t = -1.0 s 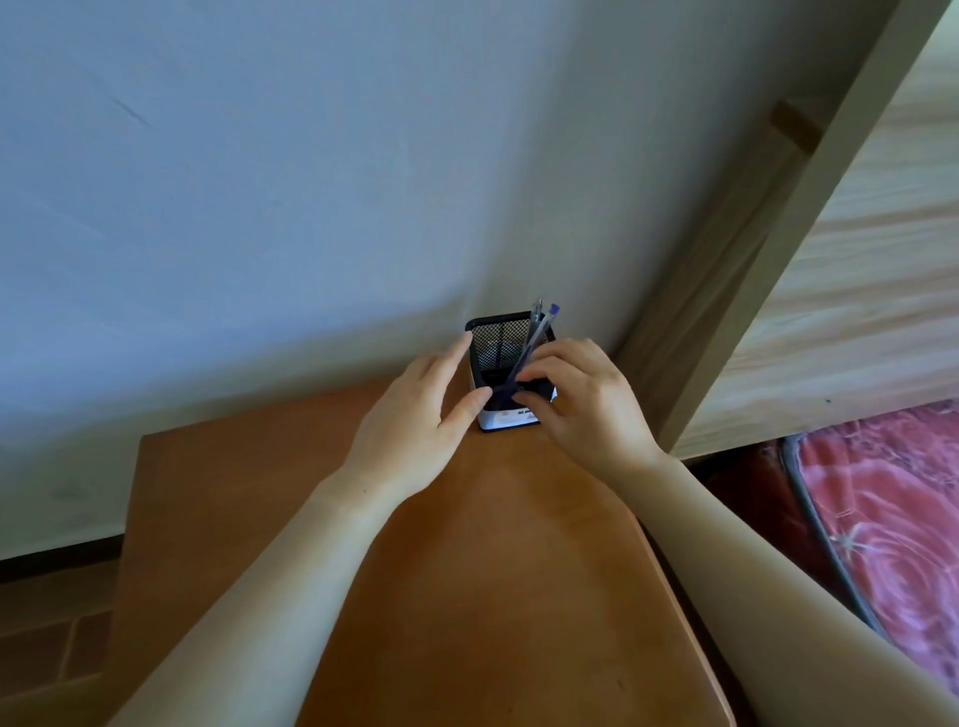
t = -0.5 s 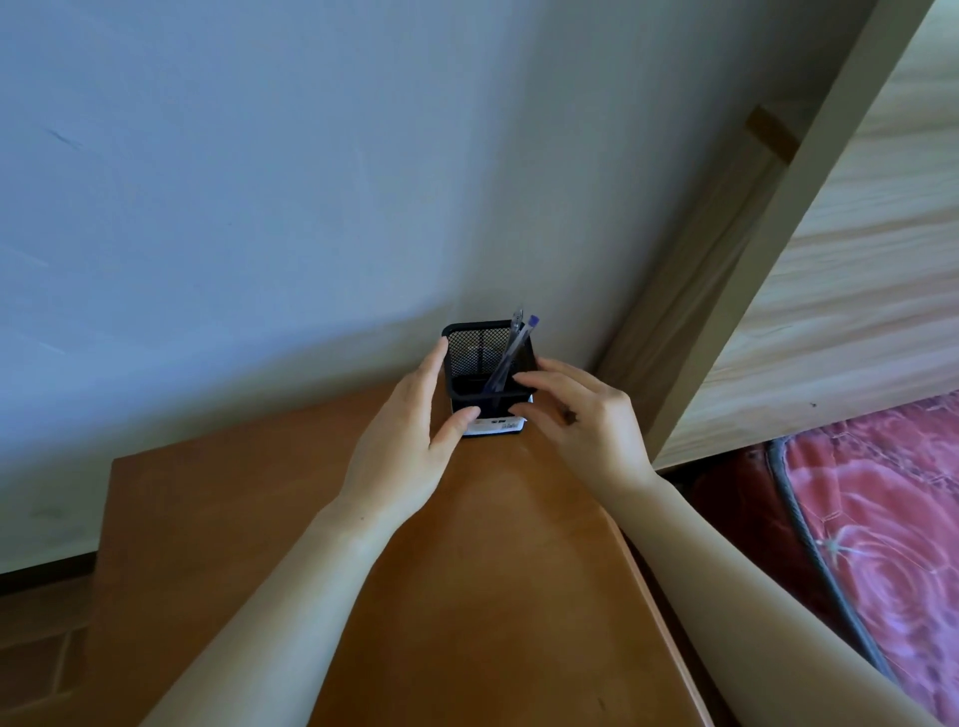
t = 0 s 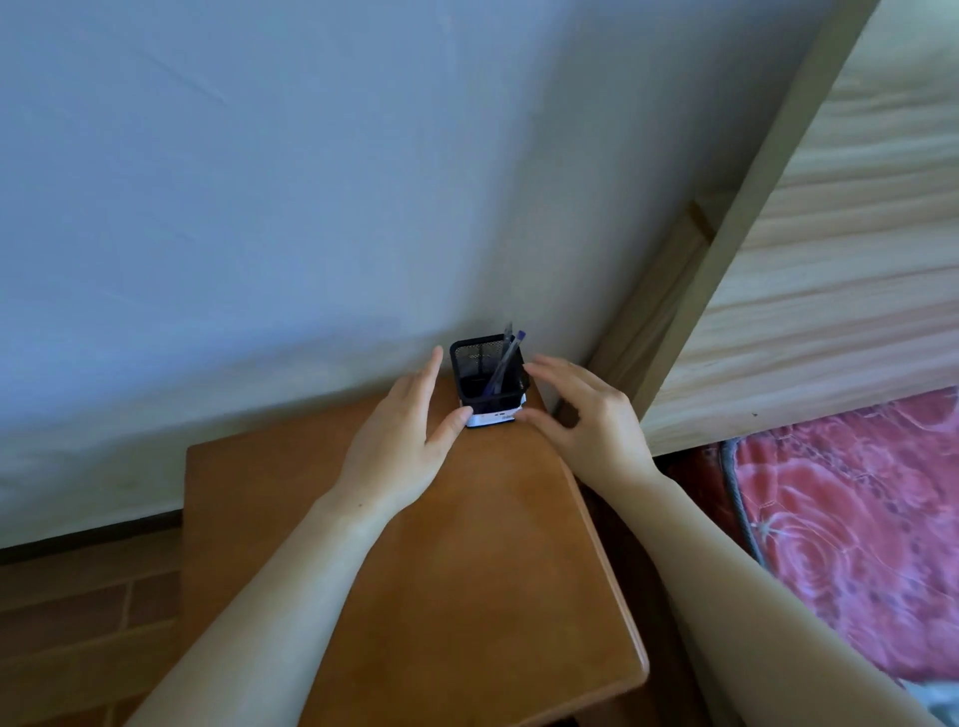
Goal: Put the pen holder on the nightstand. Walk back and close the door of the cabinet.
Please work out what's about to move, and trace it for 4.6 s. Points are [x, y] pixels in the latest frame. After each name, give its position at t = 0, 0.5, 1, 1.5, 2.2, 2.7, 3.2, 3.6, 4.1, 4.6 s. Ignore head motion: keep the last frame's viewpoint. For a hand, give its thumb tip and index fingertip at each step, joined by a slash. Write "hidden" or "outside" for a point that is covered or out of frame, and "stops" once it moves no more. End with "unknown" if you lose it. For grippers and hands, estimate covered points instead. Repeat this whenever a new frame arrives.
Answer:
left hand: [467, 403]/[439, 336] [278, 595]/[311, 375] unknown
right hand: [521, 411]/[526, 364] [480, 590]/[492, 419] unknown

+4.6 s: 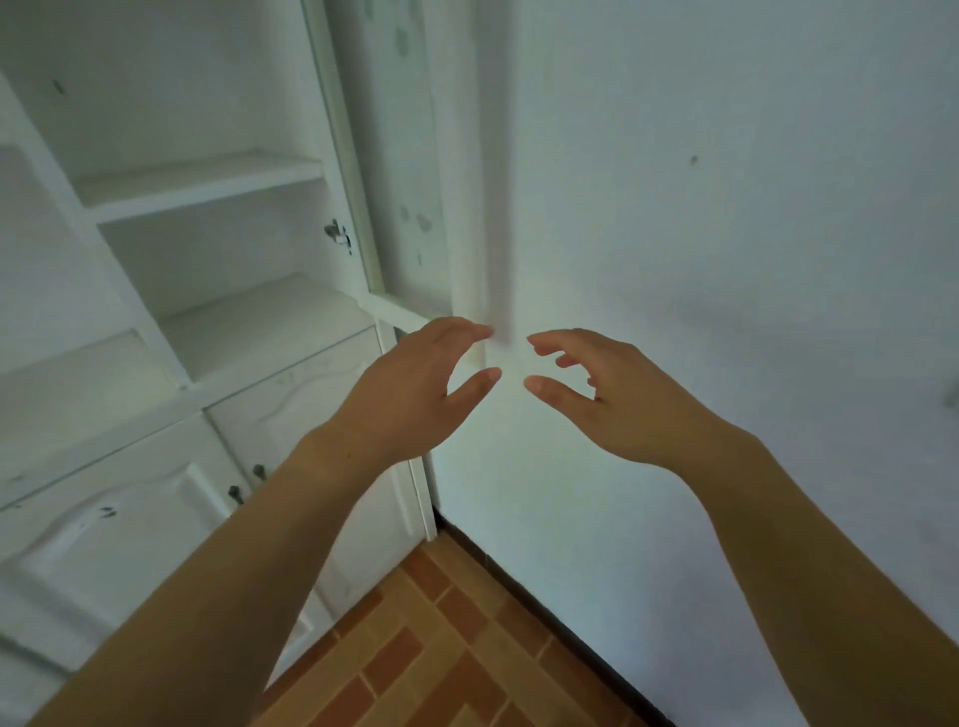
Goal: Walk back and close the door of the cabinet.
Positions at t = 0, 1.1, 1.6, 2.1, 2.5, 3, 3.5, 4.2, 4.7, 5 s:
white glass-paneled cabinet door: [412, 165] [412, 165] outside outside outside outside outside outside outside outside
left hand: [500, 367]/[494, 324] outside outside outside outside outside outside outside outside outside
right hand: [526, 376]/[525, 336] [469, 34]/outside [458, 51]/[454, 2] [388, 71]/[381, 0] [304, 70]/[295, 3] [172, 94]/outside [86, 124]/[81, 24] [49, 123]/outside [38, 118]/[32, 3] [35, 119]/[24, 5]

